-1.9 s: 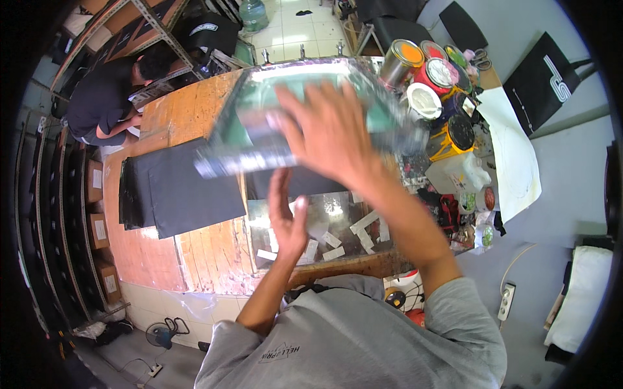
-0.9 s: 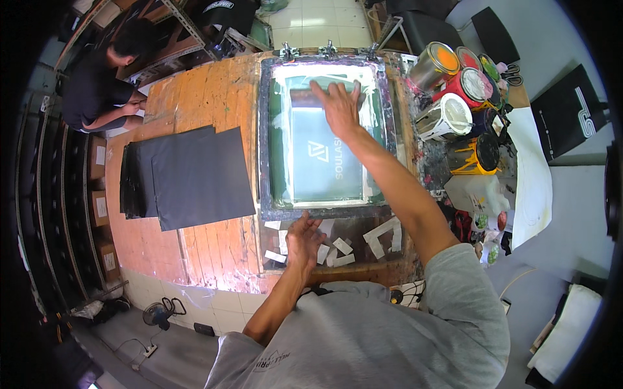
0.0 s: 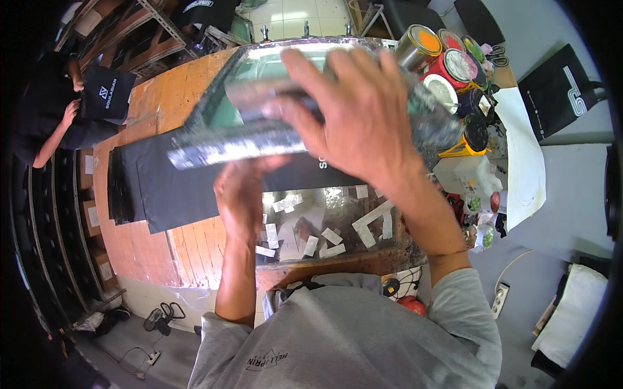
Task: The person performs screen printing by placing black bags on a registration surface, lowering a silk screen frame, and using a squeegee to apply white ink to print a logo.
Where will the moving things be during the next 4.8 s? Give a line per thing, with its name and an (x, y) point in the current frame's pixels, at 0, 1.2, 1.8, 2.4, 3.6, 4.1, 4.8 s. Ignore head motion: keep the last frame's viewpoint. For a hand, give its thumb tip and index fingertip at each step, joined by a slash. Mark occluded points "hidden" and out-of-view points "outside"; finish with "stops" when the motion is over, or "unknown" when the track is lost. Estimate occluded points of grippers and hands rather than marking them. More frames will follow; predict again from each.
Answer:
green silk screen frame: (311, 97) (282, 30) (276, 34) (305, 32) (305, 125) stops
wooden squeegee: (297, 97) hidden hidden hidden (304, 71) (307, 132) (312, 164)
black bag: (185, 190) (181, 187) (297, 142) (314, 140) hidden hidden hidden
left hand: (243, 160)/(256, 150) (233, 194)/(228, 195) (340, 162)/(331, 136) (338, 181)/(329, 155) (290, 210)/(295, 209) (298, 215)/(296, 213) (288, 206)/(291, 202)
right hand: (277, 111)/(292, 64) outside outside outside (315, 79)/(294, 60) (317, 139)/(290, 121) (317, 168)/(295, 149)

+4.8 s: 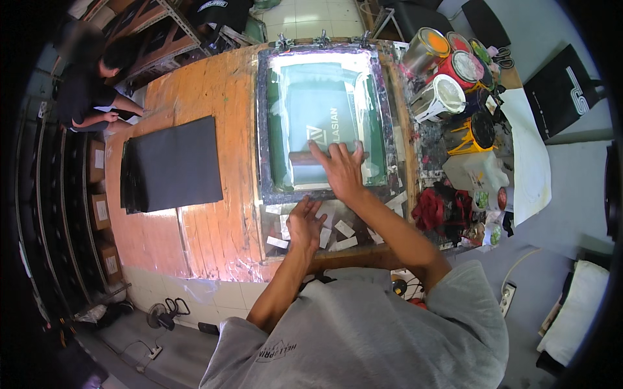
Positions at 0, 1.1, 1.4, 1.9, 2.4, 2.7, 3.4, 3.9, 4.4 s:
green silk screen frame: (322, 123) (323, 120) (323, 116) (314, 66) (294, 18) (316, 24) (318, 25) (324, 32) (325, 28)
wooden squeegee: (327, 158) (324, 112) (334, 170) (317, 22) outside outside outside outside outside
black bag: hidden hidden hidden (323, 137) (221, 144) (131, 68) stops
black bag: (177, 164) (177, 164) (177, 164) (177, 164) (177, 164) (177, 164) (177, 164) (177, 164) (206, 167)
stack of black bags: (171, 165) (171, 165) (171, 165) (171, 165) (171, 165) (171, 165) (171, 165) (171, 165) (190, 167)
left hand: (302, 199)/(304, 196) (306, 197)/(305, 201) (302, 190)/(302, 189) (262, 135)/(251, 141) (156, 149)/(146, 151) outside (302, 248)/(311, 224) (178, 170)/(168, 165) (162, 161)/(143, 161)
right hand: (332, 161)/(312, 142) (336, 116)/(310, 97) (329, 179)/(315, 147) (297, 16)/(327, 18) outside outside outside outside outside

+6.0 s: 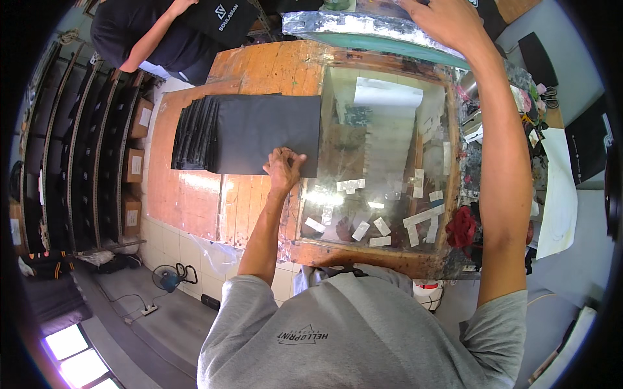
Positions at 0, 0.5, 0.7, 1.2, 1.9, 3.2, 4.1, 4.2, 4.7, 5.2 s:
green silk screen frame: (378, 35) (376, 36) (375, 33) (379, 28) (397, 32) (390, 38) (385, 35) (381, 33) (385, 121) (380, 123)
wooden squeegee: hidden hidden hidden outside hidden hidden hidden hidden (382, 164) (380, 162)
black bag: (268, 135) (267, 135) (297, 139) (378, 129) (388, 131) (390, 135) (383, 134) (384, 134) hidden hidden
left hand: (307, 161)/(299, 158) (299, 149)/(295, 149) (343, 159)/(335, 145) (410, 170)/(412, 147) (398, 177)/(394, 151) (399, 179)/(395, 154) (401, 179)/(394, 153) (396, 174)/(387, 149) (340, 181)/(347, 185) (343, 182)/(340, 189)
right hand: outside outside outside outside outside outside outside outside (382, 165)/(373, 142) (382, 166)/(369, 144)

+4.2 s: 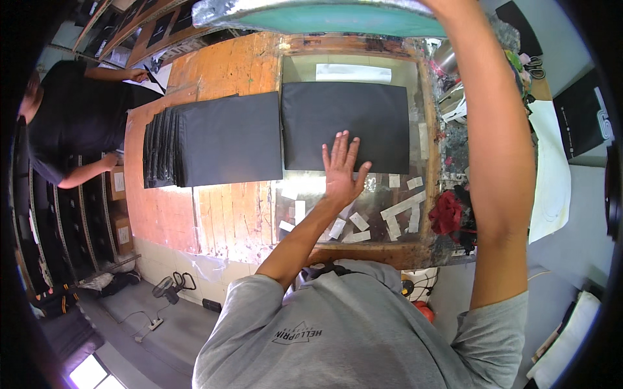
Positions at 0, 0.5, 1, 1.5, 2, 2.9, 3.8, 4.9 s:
green silk screen frame: (321, 17) (348, 110) (347, 110) (347, 111) (348, 110) (341, 47) (346, 6) (331, 8)
wooden squeegee: hidden (350, 158) (350, 153) (349, 63) (348, 72) (343, 4) outside outside
black bag: (346, 127) hidden hidden hidden hidden (337, 117) (161, 170) (129, 77)
black bag: (234, 139) (234, 139) (234, 139) (234, 139) (234, 139) (234, 139) hidden (254, 137)
left hand: (369, 164)/(356, 138) (306, 182)/(318, 182) (312, 180)/(313, 185) (311, 186)/(313, 189) (315, 187)/(315, 188) (293, 124)/(279, 126) (212, 168)/(204, 162) (296, 156)/(287, 146)
right hand: outside (350, 159)/(337, 136) (353, 157)/(335, 137) (352, 70)/(339, 48) (357, 78)/(334, 59) outside outside outside

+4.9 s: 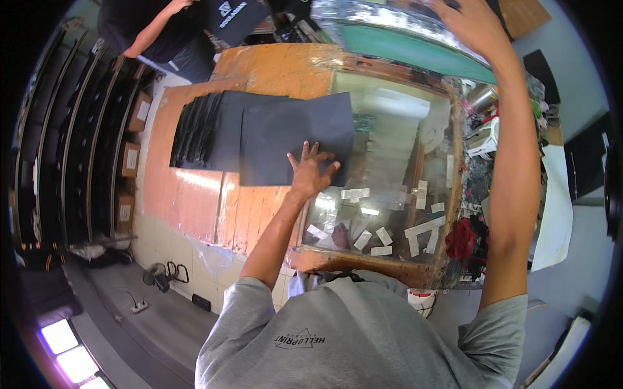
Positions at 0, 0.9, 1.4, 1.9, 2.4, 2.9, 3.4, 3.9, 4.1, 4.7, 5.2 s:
green silk screen frame: (409, 41) (434, 48) (427, 49) (425, 51) (421, 50) (431, 54) (391, 134) (387, 132) (385, 133) (387, 134) (400, 126)
wooden squeegee: (446, 12) outside hidden hidden hidden (408, 6) (389, 171) (387, 154) (392, 109) (401, 79) (399, 174)
black bag: (297, 140) (395, 145) (397, 147) (396, 146) (395, 146) (398, 146) hidden hidden hidden hidden hidden
left hand: (333, 166)/(325, 156) (402, 187)/(399, 162) (402, 187)/(401, 164) (402, 189)/(402, 166) (402, 189)/(402, 166) (407, 183)/(405, 158) (355, 191)/(351, 195) (355, 194)/(353, 200) (356, 195)/(352, 201) (357, 200)/(348, 204) (362, 185)/(356, 181)
right hand: outside/(438, 7) outside/(449, 3) outside/(445, 2) outside outside/(436, 1) outside/(429, 12) (391, 172)/(382, 149) (389, 158)/(377, 137) (396, 111)/(383, 93) (408, 87)/(394, 69) (390, 182)/(389, 153)

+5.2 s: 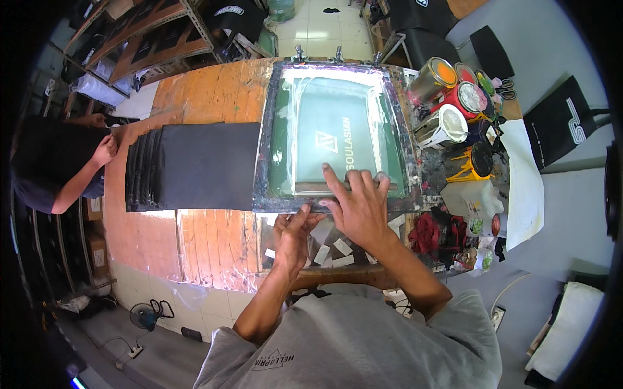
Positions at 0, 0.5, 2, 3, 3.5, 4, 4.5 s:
green silk screen frame: (336, 136) (337, 79) (325, 49) (340, 41) (339, 47) (334, 45) (322, 40)
wooden squeegee: (341, 189) (343, 39) (347, 4) outside outside outside outside
black bag: hidden (330, 154) (138, 81) (138, 81) (138, 81) (138, 81) hidden
black bag: (209, 166) (209, 166) (213, 164) (297, 160) (299, 163) (299, 163) (323, 158)
left hand: (305, 205)/(301, 200) (268, 149)/(257, 149) (238, 176)/(235, 176) (244, 208)/(239, 188) (170, 181)/(161, 183) (204, 168)/(184, 159) (358, 186)/(352, 157)
right hand: (333, 197)/(326, 169) (338, 25)/(354, 35) (343, 0)/(364, 8) outside outside outside outside/(346, 1)

